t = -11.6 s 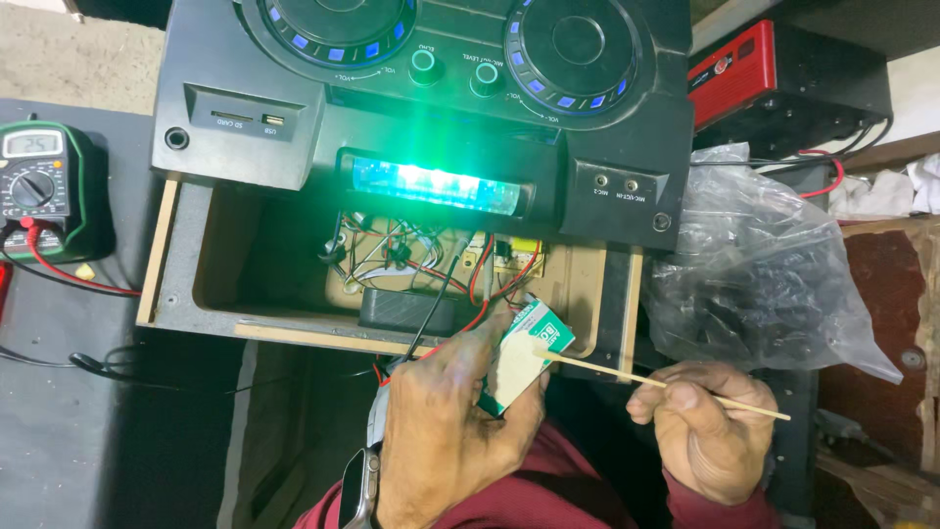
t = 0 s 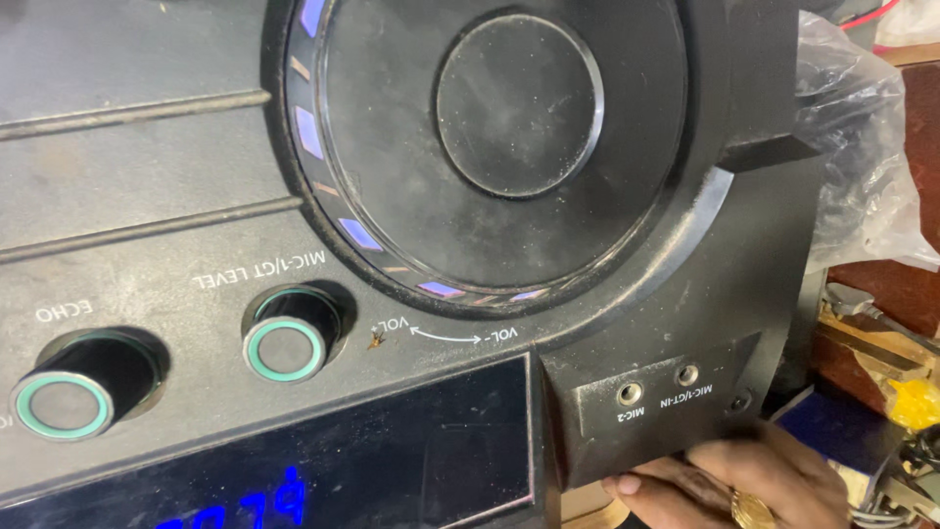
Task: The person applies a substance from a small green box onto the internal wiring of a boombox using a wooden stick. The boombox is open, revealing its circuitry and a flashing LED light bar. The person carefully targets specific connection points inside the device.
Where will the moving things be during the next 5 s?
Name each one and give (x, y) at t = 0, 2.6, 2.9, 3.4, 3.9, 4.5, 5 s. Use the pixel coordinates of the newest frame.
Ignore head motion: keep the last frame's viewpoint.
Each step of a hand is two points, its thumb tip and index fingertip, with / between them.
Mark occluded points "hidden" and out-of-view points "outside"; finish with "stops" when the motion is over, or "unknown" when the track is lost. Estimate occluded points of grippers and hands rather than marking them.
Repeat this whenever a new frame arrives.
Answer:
thin wooden stick: hidden (747, 487) (792, 353) (687, 482) outside outside outside
right hand: (634, 494)/(628, 484) outside/(885, 525) (880, 411)/(879, 413) (728, 519)/(713, 486) outside outside outside

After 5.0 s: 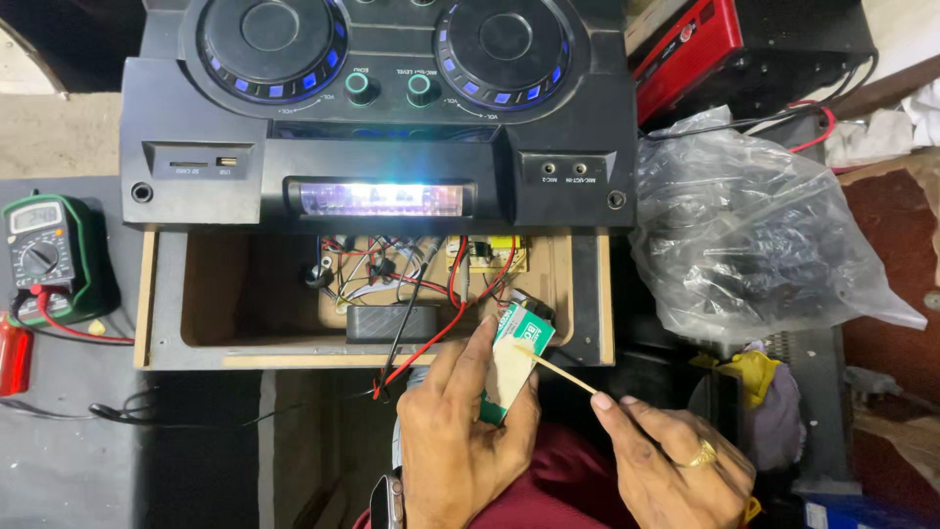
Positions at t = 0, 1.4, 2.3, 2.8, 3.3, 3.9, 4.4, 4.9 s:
small green adhesive box: (514, 361) (442, 399) (311, 405) (323, 405) (337, 397) (357, 387) (348, 359) (329, 331)
thin wooden stick: (580, 384) (698, 360) (630, 368) (634, 365) (613, 320) (549, 297) (523, 301) (509, 295)
left hand: (529, 380)/(492, 314) (460, 415)/(410, 345) (315, 396)/(299, 340) (304, 392)/(287, 335) (314, 386)/(294, 331) (325, 375)/(301, 321) (325, 362)/(297, 309) (338, 341)/(307, 286)
right hand: (621, 402)/(611, 394) (715, 371)/(721, 374) (710, 411)/(659, 397) (612, 368)/(609, 351) (575, 316)/(580, 290) (533, 283)/(534, 272) (515, 296)/(509, 283) (505, 298)/(496, 281)

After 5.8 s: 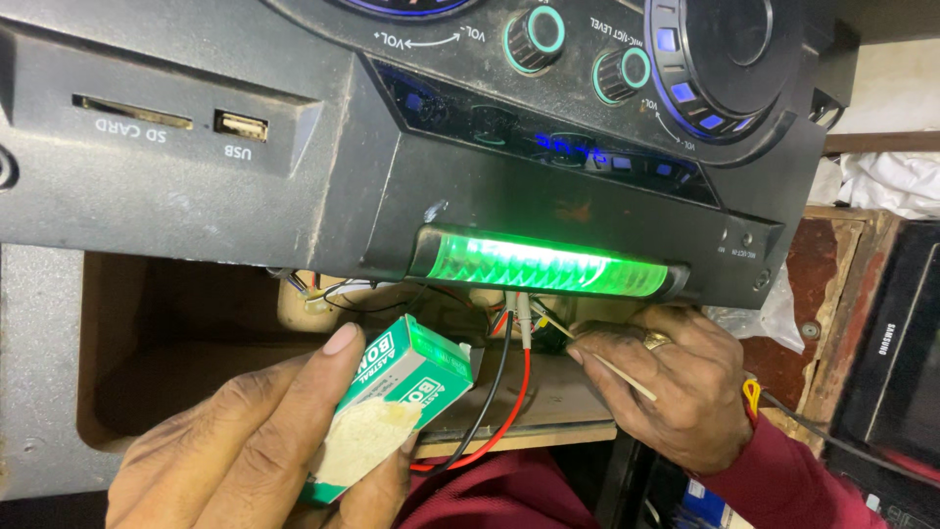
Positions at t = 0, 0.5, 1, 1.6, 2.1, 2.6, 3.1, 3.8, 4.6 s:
small green adhesive box: (385, 411) (386, 407) (384, 402) (385, 397) (386, 393) stops

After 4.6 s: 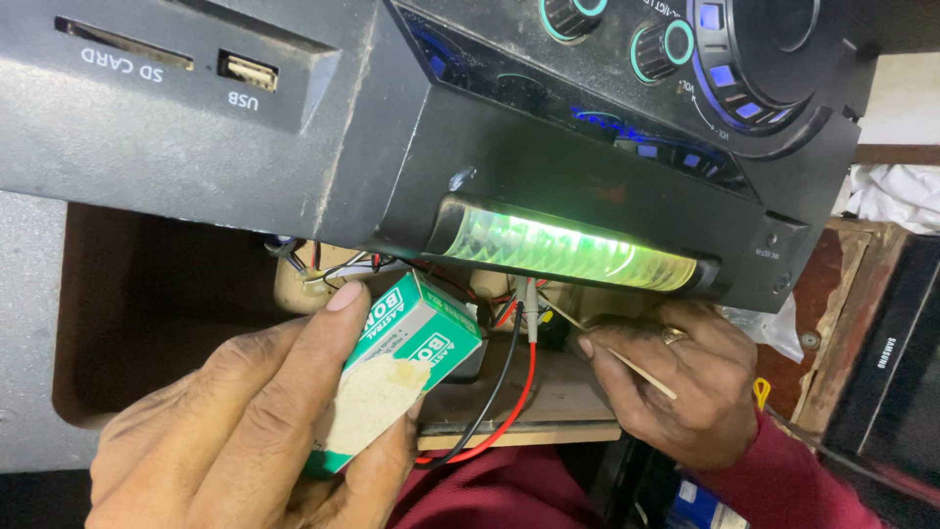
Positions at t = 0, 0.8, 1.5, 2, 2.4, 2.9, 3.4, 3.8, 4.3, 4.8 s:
thin wooden stick: (607, 347) (602, 344) (602, 351) (604, 352) (601, 347) (612, 354) (617, 358) stops

